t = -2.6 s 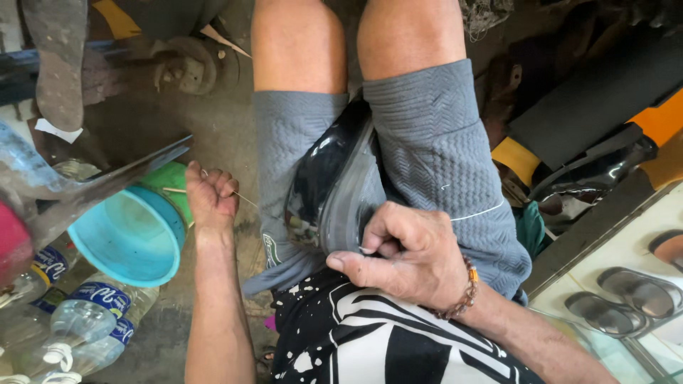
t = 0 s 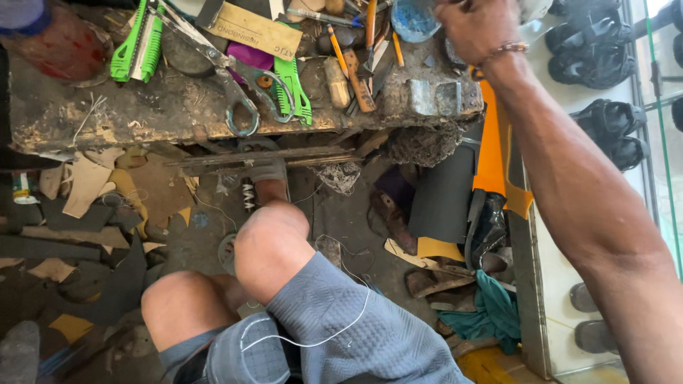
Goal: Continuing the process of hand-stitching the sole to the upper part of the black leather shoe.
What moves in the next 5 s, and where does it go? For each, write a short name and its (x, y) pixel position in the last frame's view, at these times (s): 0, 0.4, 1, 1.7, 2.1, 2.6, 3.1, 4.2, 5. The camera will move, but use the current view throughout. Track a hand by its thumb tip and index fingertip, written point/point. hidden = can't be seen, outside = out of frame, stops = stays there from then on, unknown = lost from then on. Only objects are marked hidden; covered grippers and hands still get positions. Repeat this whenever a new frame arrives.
black leather shoe: hidden (246, 363) (228, 374) (227, 375) (226, 376) (198, 377) (199, 363) (195, 350) (192, 351)
wooden-handled stitching awl: hidden hidden (348, 343) (332, 348) (306, 347) (256, 344) (252, 337) (264, 319) (261, 319)
white stitching thread: (315, 342) (315, 342) (279, 339) (282, 339) (295, 334) (293, 323) (301, 320) (302, 300) (302, 300)
right hand: (438, 12)/(445, 15) (430, 38)/(430, 36) (349, 360)/(344, 344) (330, 366)/(324, 351) (330, 365)/(302, 349) (280, 364)/(253, 345) (285, 343)/(243, 336) (279, 331)/(265, 326) (280, 332)/(255, 321)

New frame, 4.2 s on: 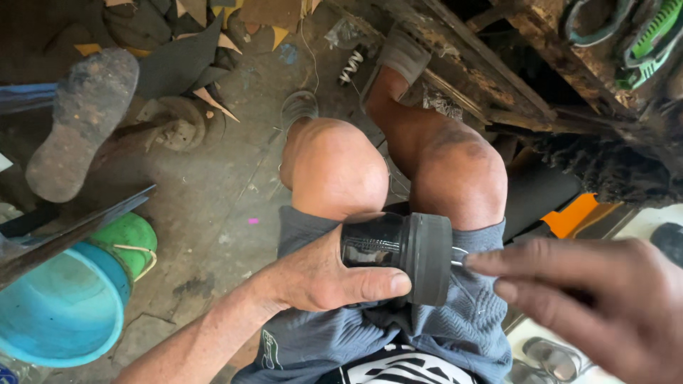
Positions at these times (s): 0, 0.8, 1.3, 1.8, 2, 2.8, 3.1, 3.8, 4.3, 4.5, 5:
black leather shoe: (399, 254) (394, 251) (395, 247) (396, 247) (426, 266) (464, 342) (466, 343) (466, 351) (472, 357) (475, 360) (485, 351)
wooden-handled stitching awl: (475, 268) (466, 264) (482, 262) (482, 260) (513, 274) (562, 318) (566, 328) (564, 338) (530, 345) (537, 359) (544, 347)
white stitching thread: (460, 251) (461, 251) (462, 247) (472, 241) (480, 252) (520, 310) (516, 303) (508, 289) (501, 278) (502, 277) (509, 285)
left hand: (407, 288)/(423, 264) (402, 285)/(420, 263) (404, 281)/(419, 259) (412, 288)/(422, 265) (399, 324)/(412, 296) (421, 351)/(436, 367) (447, 349)/(462, 336) (454, 373)/(467, 350) (463, 381)/(476, 362) outside/(479, 367) (478, 378)/(488, 367)
right hand: (505, 301)/(467, 273) (496, 297)/(459, 261) (497, 279)/(459, 270) (491, 282)/(465, 252) (532, 294)/(503, 265) (552, 341)/(526, 308) (554, 352)/(526, 313) (554, 364)/(520, 329) outside/(537, 356) outside/(541, 364) outside/(564, 358)

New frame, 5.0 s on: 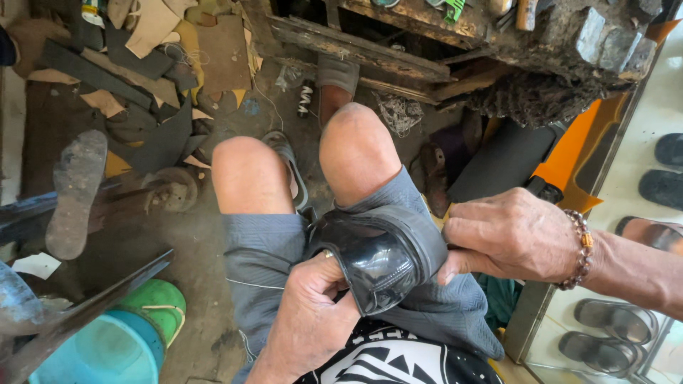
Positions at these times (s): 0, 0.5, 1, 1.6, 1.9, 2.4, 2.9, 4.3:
black leather shoe: (380, 256) (383, 246) (361, 252) (353, 252) (352, 250) (332, 263) (332, 263) (304, 251)
wooden-handled stitching awl: (450, 246) (473, 217) (489, 233) (445, 219) (476, 241) (538, 182) (537, 237) (377, 230)
white stitching thread: (437, 215) (454, 224) (431, 235) (393, 235) (403, 230) (401, 223) (380, 235) (356, 248)
left hand: (385, 283)/(393, 273) (392, 279)/(394, 273) (355, 269)/(359, 256) (344, 271)/(351, 255) (346, 268)/(350, 254) (260, 313)/(266, 322) (211, 244)/(217, 280) (188, 285)/(206, 290)
right hand: (445, 282)/(474, 252) (447, 264)/(489, 228) (471, 253)/(505, 251) (411, 233)/(421, 210) (473, 234)/(470, 219) (506, 190)/(524, 176) (520, 249)/(525, 243) (321, 277)/(377, 253)

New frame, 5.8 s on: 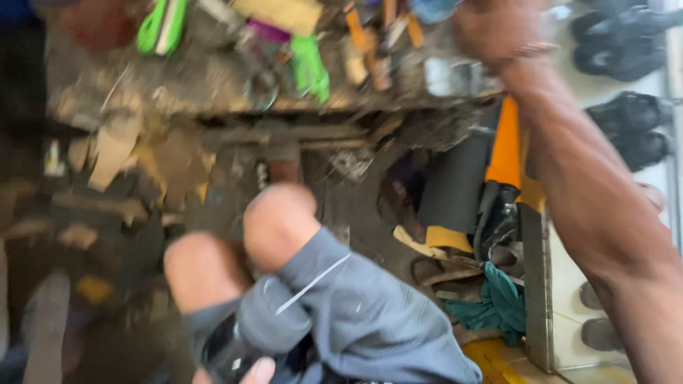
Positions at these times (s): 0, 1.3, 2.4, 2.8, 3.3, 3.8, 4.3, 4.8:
black leather shoe: (256, 325) (260, 329) (231, 300) (234, 298) (226, 299) (229, 296) (245, 302) (312, 331)
wooden-handled stitching awl: hidden (353, 308) (279, 284) (318, 276) (287, 279) (281, 271) (287, 289) (401, 333)
white stitching thread: (312, 284) (334, 279) (298, 267) (297, 265) (285, 266) (287, 262) (185, 363) (185, 363)
left hand: (265, 361)/(219, 352) (272, 371)/(262, 320) (214, 323)/(244, 289) (218, 319)/(247, 284) (208, 320)/(238, 290) (211, 316)/(241, 284) (221, 351)/(242, 311) (257, 350)/(243, 320)
right hand: (470, 23)/(478, 34) (365, 331)/(342, 312) (297, 305)/(269, 286) (316, 293)/(305, 292) (296, 301)/(276, 286) (293, 293)/(257, 280) (297, 307)/(272, 289) (409, 356)/(387, 330)

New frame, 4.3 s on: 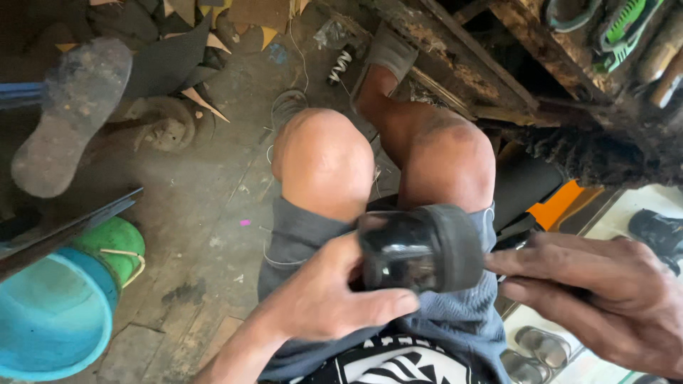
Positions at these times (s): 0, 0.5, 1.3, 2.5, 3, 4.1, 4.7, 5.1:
black leather shoe: (419, 250) (501, 373) (464, 299) outside (573, 366) (555, 353) (524, 350) (504, 355)
wooden-handled stitching awl: (512, 277) (580, 372) (557, 288) (529, 313) (551, 289) (542, 265) (530, 293) (577, 233)
white stitching thread: (280, 261) (280, 261) (390, 301) (310, 284) (306, 279) (452, 248) (440, 253) (462, 248)
left hand: (411, 305)/(423, 262) (414, 307)/(418, 272) (397, 359)/(403, 367) (463, 341)/(472, 335) (466, 327)/(449, 346) (417, 303)/(435, 290) (380, 332)/(369, 336) (278, 308)/(287, 353)
right hand: (516, 303)/(484, 263) outside/(559, 359) (540, 308)/(532, 272) (509, 340)/(539, 321) (509, 326)/(575, 304) (511, 267)/(531, 252) (510, 267)/(512, 253) (550, 239)/(542, 244)

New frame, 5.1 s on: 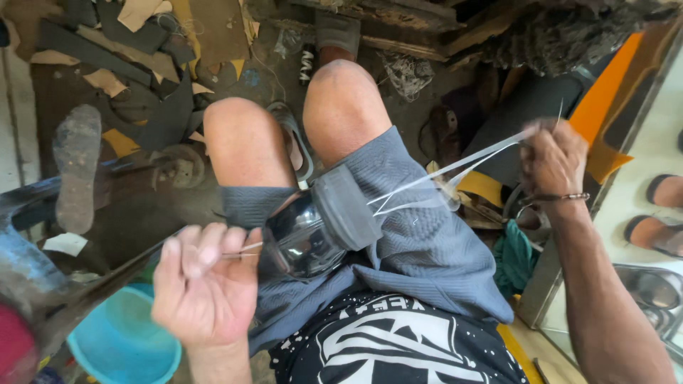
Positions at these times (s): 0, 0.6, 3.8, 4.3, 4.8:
black leather shoe: (320, 226) (320, 226) hidden hidden (292, 205)
wooden-handled stitching awl: (557, 128) (458, 188) outside outside outside
white stitching thread: (427, 183) (377, 198) (351, 162) stops
left hand: (179, 249)/(194, 284) (196, 189)/(202, 226) unknown
right hand: (532, 145)/(524, 154) (419, 215)/(434, 159) outside outside outside

